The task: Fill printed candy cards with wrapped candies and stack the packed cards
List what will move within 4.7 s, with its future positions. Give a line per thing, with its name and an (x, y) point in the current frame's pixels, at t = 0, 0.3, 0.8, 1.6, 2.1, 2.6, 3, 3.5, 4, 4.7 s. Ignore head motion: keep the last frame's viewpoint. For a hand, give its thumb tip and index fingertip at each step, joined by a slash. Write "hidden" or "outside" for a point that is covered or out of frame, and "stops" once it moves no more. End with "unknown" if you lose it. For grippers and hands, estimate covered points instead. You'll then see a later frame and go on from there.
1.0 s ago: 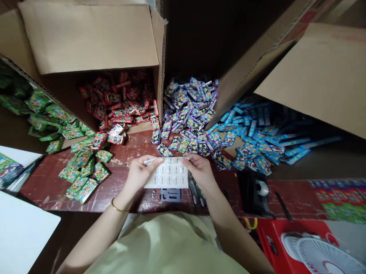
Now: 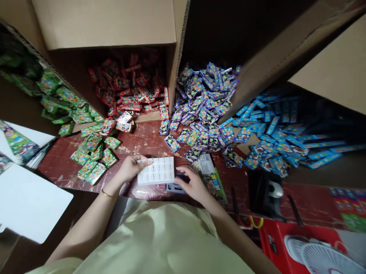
white label sheet: (156, 171) (150, 169) (168, 187) (173, 177) stops
gray slotted plastic tool: (177, 185) (175, 185) (180, 195) (170, 179) (176, 180) stops
printed candy card in clear sleeve: (210, 178) (210, 178) (210, 178) (210, 178) (210, 179) (218, 179) (221, 164) (208, 165) (204, 177) (192, 197)
left hand: (153, 164)/(149, 164) (145, 162)/(142, 163) (166, 172)/(163, 172) (161, 165)/(160, 164) (208, 215)/(218, 202) (211, 185)/(217, 166) (212, 159)/(211, 150) (208, 167)/(209, 148) (207, 176)/(205, 155) (199, 187)/(199, 171)
right hand: (177, 176)/(176, 171) (175, 192)/(171, 180) (185, 202)/(176, 192) (175, 185)/(171, 178) (206, 159)/(200, 157) (218, 162)/(223, 166) (238, 145)/(236, 153) (213, 158)/(210, 159) (207, 162)/(210, 169) (206, 182)/(203, 183)

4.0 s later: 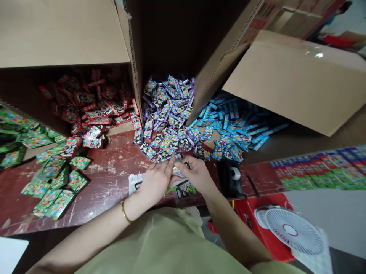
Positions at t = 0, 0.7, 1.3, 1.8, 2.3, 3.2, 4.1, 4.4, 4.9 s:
printed candy card in clear sleeve: (173, 177) (164, 199) (160, 203) (173, 184) (175, 178) (150, 181) (137, 176) (142, 178) (143, 176)
blue wrapped candy: hidden hidden hidden hidden hidden hidden (220, 138) (216, 151) (189, 142)
left hand: (179, 175)/(175, 157) (172, 188)/(172, 172) (165, 179)/(169, 178) (156, 182)/(151, 185) (176, 162)/(172, 169) (142, 155)/(143, 164) (137, 166)/(137, 165) (140, 163)/(140, 162) (141, 158)/(144, 160)
right hand: (176, 163)/(180, 169) (178, 181)/(177, 183) (176, 174)/(179, 171) (185, 164)/(185, 168) (187, 159)/(189, 163) (194, 151)/(188, 149) (214, 143)/(221, 133) (236, 139)/(206, 144) (186, 143)/(188, 137)

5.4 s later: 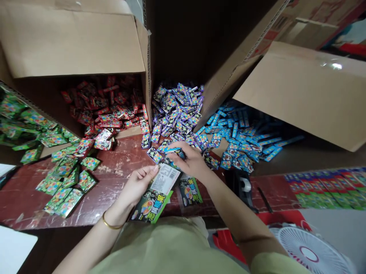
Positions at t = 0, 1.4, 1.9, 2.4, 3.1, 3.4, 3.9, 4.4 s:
printed candy card in clear sleeve: (157, 193) (142, 216) (134, 223) (132, 227) (125, 221) (119, 220) (117, 224) (108, 231)
purple wrapped candy: hidden (207, 160) (173, 186) (160, 208) hidden hidden hidden hidden
red wrapped candy: hidden hidden hidden hidden (141, 121) (138, 120) (145, 192) (127, 192)
left hand: (160, 168)/(165, 171) (160, 194)/(161, 196) (150, 195)/(151, 200) (150, 201)/(149, 208) (138, 193)/(134, 206) (131, 192)/(133, 204) (128, 192)/(132, 203) (120, 197)/(119, 212)
right hand: (169, 154)/(168, 150) (205, 165)/(206, 151) (173, 181)/(174, 174) (158, 200)/(158, 197) (140, 130)/(139, 127) (139, 125)/(136, 120) (139, 181)/(141, 182) (127, 195)/(132, 198)

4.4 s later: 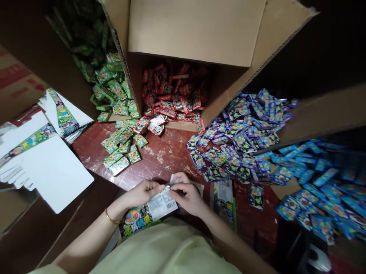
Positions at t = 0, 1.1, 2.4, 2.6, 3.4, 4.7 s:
printed candy card in clear sleeve: (149, 212) (147, 206) (164, 210) (168, 207) (192, 196) (198, 216)
green wrapped candy: (134, 155) (178, 159) (217, 187) (215, 181) (204, 159) hidden
left hand: (165, 187)/(158, 199) (163, 180)/(162, 190) (184, 188)/(178, 197) (185, 185)/(180, 193) (189, 165)/(189, 167) (204, 181)/(200, 178)
right hand: (170, 189)/(172, 193) (185, 157)/(188, 154) (229, 174)/(222, 169) unknown

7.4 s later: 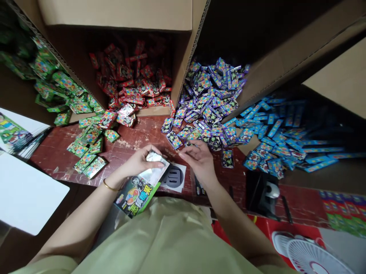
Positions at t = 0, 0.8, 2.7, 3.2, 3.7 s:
printed candy card in clear sleeve: (142, 185) (152, 182) (176, 187) (174, 185) (178, 185)
left hand: (163, 166)/(160, 157) (177, 170)/(170, 149) (177, 158)/(176, 156) (179, 158)/(176, 158) (187, 163)/(177, 155)

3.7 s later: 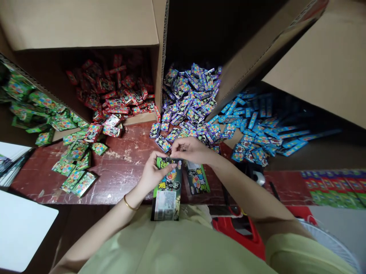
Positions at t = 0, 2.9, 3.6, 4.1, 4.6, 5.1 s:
printed candy card in clear sleeve: (197, 176) (197, 176) (197, 176) (197, 176) (197, 177) (208, 170)
right hand: (171, 154)/(173, 155) outside unknown

